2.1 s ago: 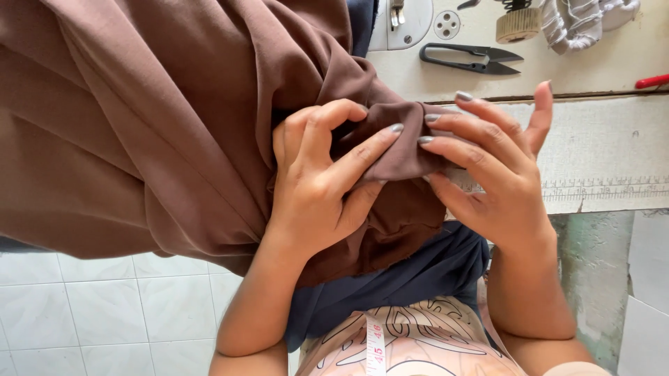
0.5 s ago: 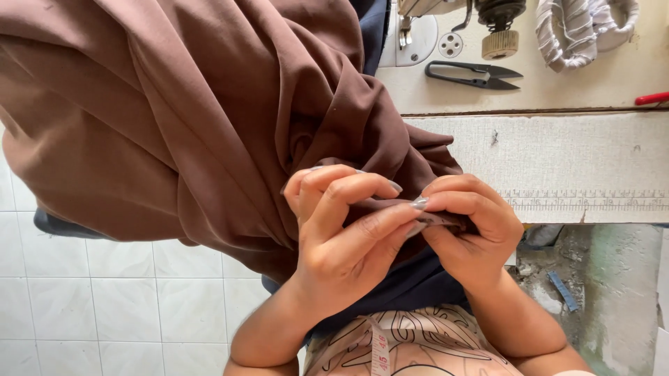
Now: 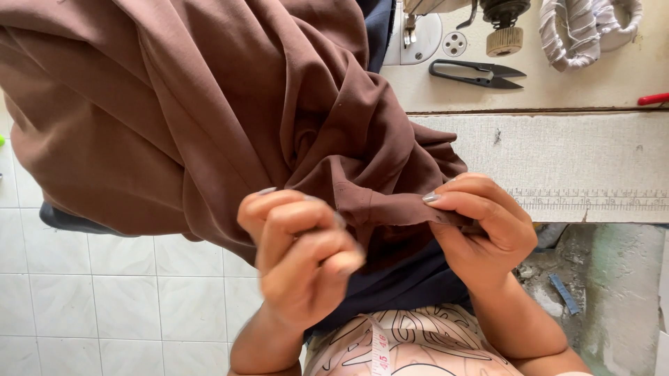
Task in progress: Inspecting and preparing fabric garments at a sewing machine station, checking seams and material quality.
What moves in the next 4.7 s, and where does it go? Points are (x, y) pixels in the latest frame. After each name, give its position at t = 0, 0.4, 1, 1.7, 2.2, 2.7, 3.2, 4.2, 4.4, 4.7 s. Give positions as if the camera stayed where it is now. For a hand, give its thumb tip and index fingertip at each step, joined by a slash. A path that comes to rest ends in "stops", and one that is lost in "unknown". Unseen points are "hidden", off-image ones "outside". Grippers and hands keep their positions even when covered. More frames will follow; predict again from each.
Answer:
brown fabric garment: (225, 123) (221, 129) (234, 133) (216, 141) (225, 147) (231, 154) (218, 138) (204, 116) (196, 115) (199, 121)
left hand: (364, 257)/(360, 244) (409, 237)/(410, 242) (314, 348)/(311, 333) (318, 208)/(274, 176) (136, 171)/(151, 140) unknown
right hand: (429, 199)/(435, 201) (416, 229)/(419, 222) (427, 187)/(428, 174) (464, 172)/(453, 166) (407, 214)/(417, 193) (464, 206)/(446, 230) (448, 243)/(438, 238) (425, 161)/(411, 157) (402, 108)/(388, 101) (385, 109)/(382, 98)

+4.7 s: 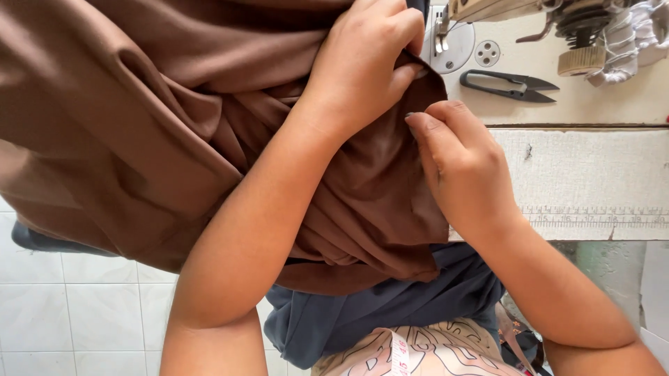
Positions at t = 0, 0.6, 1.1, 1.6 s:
right hand: (420, 127)/(416, 114) (540, 132)/(544, 120) (419, 116)/(413, 119) (416, 122)/(413, 125)

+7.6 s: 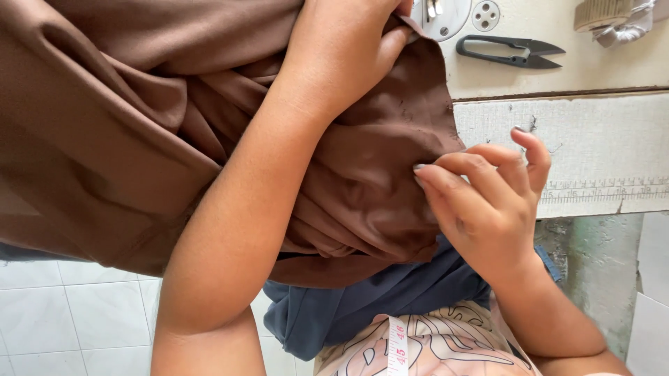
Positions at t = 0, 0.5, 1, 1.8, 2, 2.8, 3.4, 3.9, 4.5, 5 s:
brown fabric garment: (199, 131) (195, 134) (204, 147) (227, 182) (226, 168) (225, 186) (187, 117) (199, 116) (233, 109) (235, 109)
right hand: (428, 165)/(424, 174) (459, 163)/(456, 161) (431, 271)/(443, 244) (511, 256)/(495, 248) (503, 238)/(518, 228) (557, 193)/(552, 180) (526, 237)/(518, 229) (438, 185)/(436, 180) (546, 180)/(547, 184) (484, 166)/(483, 169)

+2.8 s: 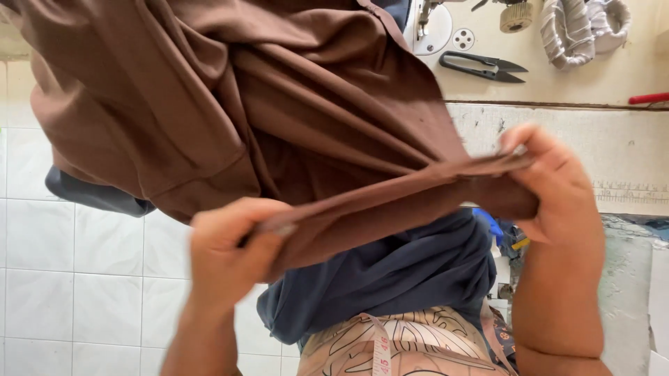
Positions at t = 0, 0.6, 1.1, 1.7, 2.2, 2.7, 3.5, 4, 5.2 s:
brown fabric garment: (251, 120) (231, 77) (240, 74) (266, 70) (266, 74) (262, 70) (272, 65) (281, 57) (260, 67)
left hand: (287, 212)/(293, 212) (362, 94)/(360, 101) (363, 88)/(362, 94) (363, 85)/(360, 91) stops
right hand: (513, 164)/(511, 155) (497, 218)/(492, 212) (419, 157)/(418, 152) (507, 157)/(508, 160) (458, 145)/(457, 148) (458, 122)/(462, 125) (465, 125)/(464, 132) (572, 150)/(590, 145) (422, 199)/(443, 164)

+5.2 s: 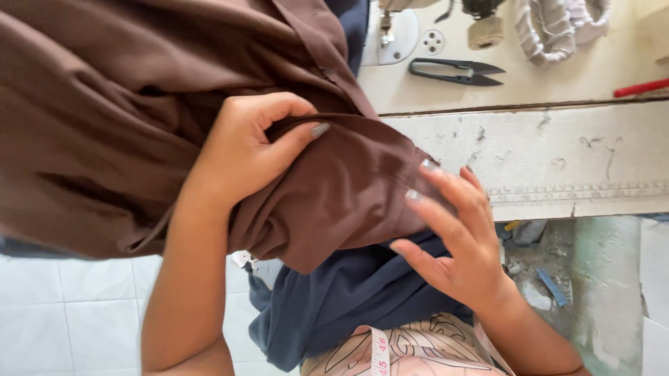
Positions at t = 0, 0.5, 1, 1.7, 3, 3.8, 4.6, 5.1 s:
brown fabric garment: (193, 120) (174, 176) (147, 198) (159, 161) (146, 172) (147, 164) (169, 145) (191, 179)
black thread snips: (456, 72) (456, 72) (456, 72) (456, 72) (456, 72) (456, 72) (456, 72) (375, 129)
left hand: (320, 125)/(319, 125) (312, 352)/(314, 315) (261, 310)/(253, 296) (303, 52)/(282, 81) (293, 68)/(303, 87) (312, 83)/(320, 107) (400, 150)/(439, 140) (455, 92)/(470, 111)
right hand: (398, 238)/(416, 202) (460, 351)/(444, 334) (375, 100)/(360, 96) (366, 139)/(360, 141) (363, 97)/(349, 95) (332, 125)/(350, 94) (388, 159)/(404, 186) (379, 186)/(416, 208)

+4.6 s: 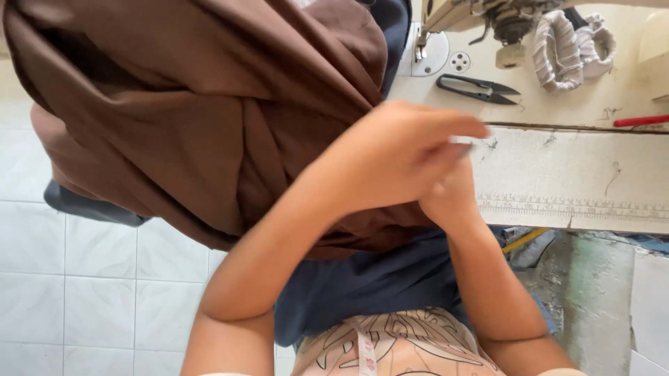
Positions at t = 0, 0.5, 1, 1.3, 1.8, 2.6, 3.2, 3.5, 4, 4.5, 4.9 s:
brown fabric garment: (230, 120) (248, 150) (243, 141) (239, 133) (238, 136) stops
black thread snips: (478, 90) (406, 128) (322, 171) (313, 194) (294, 183) (326, 194) (334, 191) (338, 194) stops
left hand: (432, 142)/(467, 135) (476, 105)/(489, 122) (351, 177)/(333, 158) (337, 182)/(331, 172) (314, 184)/(301, 162) (336, 211)/(323, 185) (344, 204)/(331, 188) (347, 208)/(335, 195) stops
right hand: (415, 154)/(428, 178) (406, 176)/(437, 198) (396, 190)/(397, 189) (364, 195)/(363, 189) (355, 194)/(358, 184) (358, 188)/(359, 186) (358, 191)/(359, 193) stops

